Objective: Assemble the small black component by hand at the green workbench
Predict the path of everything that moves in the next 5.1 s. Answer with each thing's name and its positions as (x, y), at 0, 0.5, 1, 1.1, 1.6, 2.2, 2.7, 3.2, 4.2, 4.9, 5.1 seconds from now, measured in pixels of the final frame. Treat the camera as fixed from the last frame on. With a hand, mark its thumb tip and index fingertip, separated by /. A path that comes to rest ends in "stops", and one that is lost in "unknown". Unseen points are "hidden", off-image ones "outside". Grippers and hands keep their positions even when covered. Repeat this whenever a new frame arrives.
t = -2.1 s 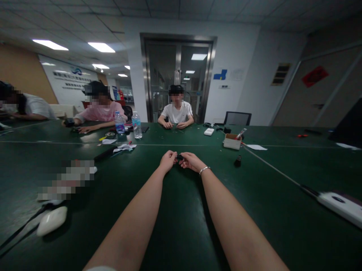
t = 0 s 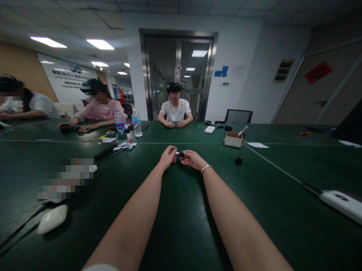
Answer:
left hand: (177, 150)/(177, 150) (177, 152)/(175, 150) (175, 152)/(176, 151) (175, 152)/(176, 152) (176, 151)/(177, 152) (177, 152)/(177, 151) (177, 153)/(178, 152) (177, 153)/(177, 154) (177, 150)/(177, 158) (179, 152)/(177, 153) (180, 153)/(177, 153)

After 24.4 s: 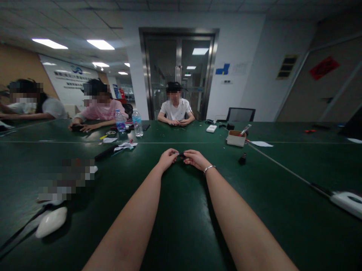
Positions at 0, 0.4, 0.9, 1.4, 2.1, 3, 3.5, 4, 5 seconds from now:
right hand: (183, 154)/(184, 153) (184, 154)/(184, 153) (184, 154)/(184, 152) (184, 154)/(184, 153) (184, 154)/(184, 153) (182, 156)/(183, 154) (179, 161)/(180, 157) (180, 160)/(182, 156) (182, 157)/(182, 154)

